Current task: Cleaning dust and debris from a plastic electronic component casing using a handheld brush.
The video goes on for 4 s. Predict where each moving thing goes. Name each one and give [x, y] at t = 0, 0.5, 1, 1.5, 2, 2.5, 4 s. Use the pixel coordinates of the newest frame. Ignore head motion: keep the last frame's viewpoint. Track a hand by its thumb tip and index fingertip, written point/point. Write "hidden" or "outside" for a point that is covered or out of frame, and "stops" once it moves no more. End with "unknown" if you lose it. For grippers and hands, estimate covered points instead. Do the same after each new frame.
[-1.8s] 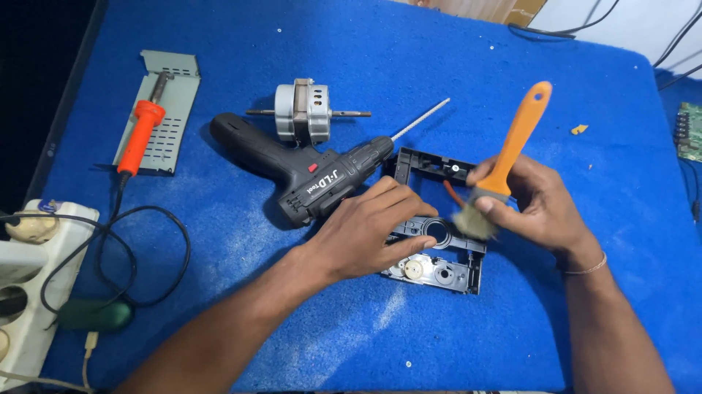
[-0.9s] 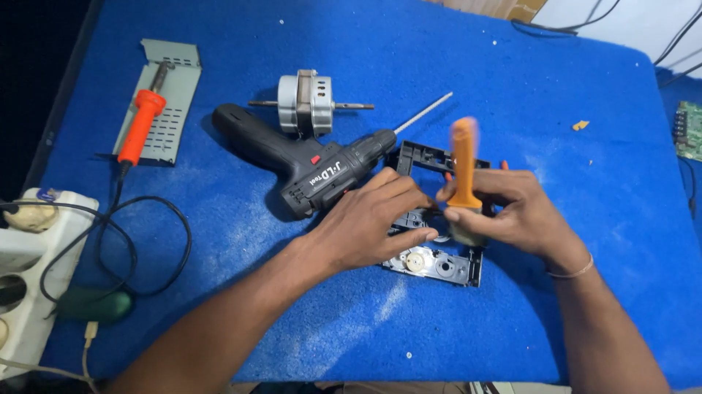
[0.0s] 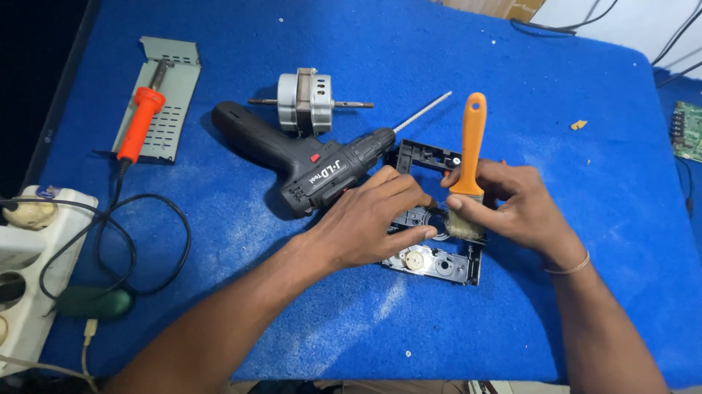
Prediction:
orange-handled paintbrush: [469, 167] [477, 168] [497, 167] [495, 182] [488, 180] [523, 160] [496, 169]
left hand: [432, 235]/[430, 207] [433, 234]/[434, 208] [431, 240]/[431, 208] [430, 242]/[414, 216] [429, 243]/[418, 217] [430, 243]/[432, 208] [430, 241]/[433, 228]
right hand: [449, 201]/[445, 185] [448, 197]/[451, 175] [463, 202]/[462, 183] [449, 218]/[449, 189] [444, 216]/[441, 198] [476, 181]/[476, 169] [473, 184]/[459, 195]

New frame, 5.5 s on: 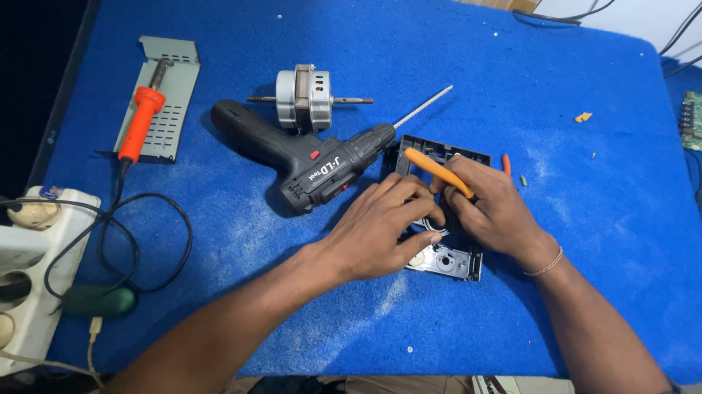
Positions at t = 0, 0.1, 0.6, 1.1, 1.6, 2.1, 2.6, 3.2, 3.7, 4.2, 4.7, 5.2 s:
orange-handled paintbrush: [450, 178] [450, 179] [454, 172] [459, 169] [457, 169] [456, 169] [456, 169] [458, 168] [456, 180] [449, 189] [521, 145] [485, 179]
left hand: [438, 234]/[435, 226] [437, 235]/[434, 226] [442, 239]/[439, 228] [439, 238]/[443, 228] [439, 238]/[444, 224] [439, 237]/[450, 216] [439, 236]/[448, 209] [436, 233]/[441, 200] [432, 228]/[440, 198] [429, 222]/[435, 202] [423, 227]/[432, 200] [418, 230]/[413, 216]
right hand: [447, 185]/[439, 191] [448, 185]/[437, 192] [445, 182]/[441, 190] [448, 178]/[436, 185] [450, 178]/[435, 185] [448, 178]/[437, 184] [446, 178]/[436, 183] [444, 177]/[436, 182] [445, 190]/[439, 191] [437, 220]/[435, 195] [515, 152]/[468, 162] [440, 211]/[438, 200]

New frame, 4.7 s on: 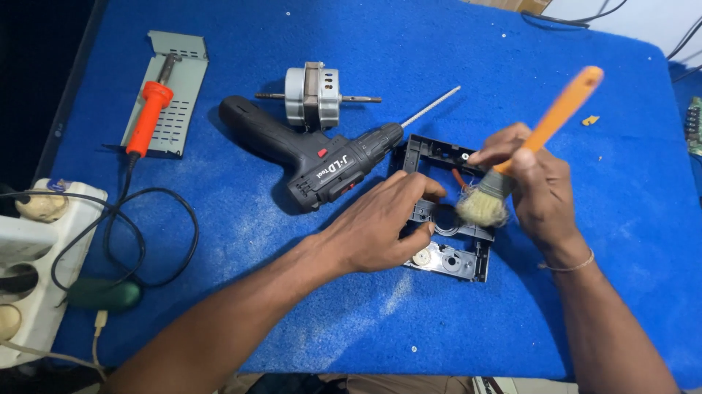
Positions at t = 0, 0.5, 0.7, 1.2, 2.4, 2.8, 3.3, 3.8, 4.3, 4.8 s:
orange-handled paintbrush: [530, 147] [493, 180] [507, 176] [507, 187] [512, 192] [513, 199] [512, 197] [513, 200] [515, 198] [516, 195]
left hand: [430, 227]/[439, 200] [424, 230]/[419, 215] [429, 231]/[434, 208] stops
right hand: [524, 153]/[475, 162] [447, 211]/[445, 200] [462, 201]/[460, 189] [458, 218]/[459, 203] [452, 228]/[447, 211] [454, 224]/[450, 209] [452, 226]/[446, 215] stops

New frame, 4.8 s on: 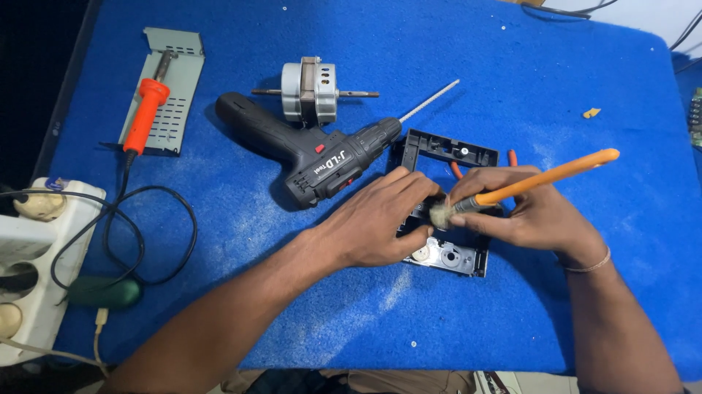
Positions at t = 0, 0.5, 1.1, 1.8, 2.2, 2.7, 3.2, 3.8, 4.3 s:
right hand: [452, 224]/[448, 211] [446, 219]/[442, 208] [451, 224]/[445, 210] [446, 215]/[441, 203] [445, 220]/[441, 212] [445, 218]/[439, 207] [444, 218]/[440, 205] [446, 211]/[445, 206] [446, 205]/[451, 202]

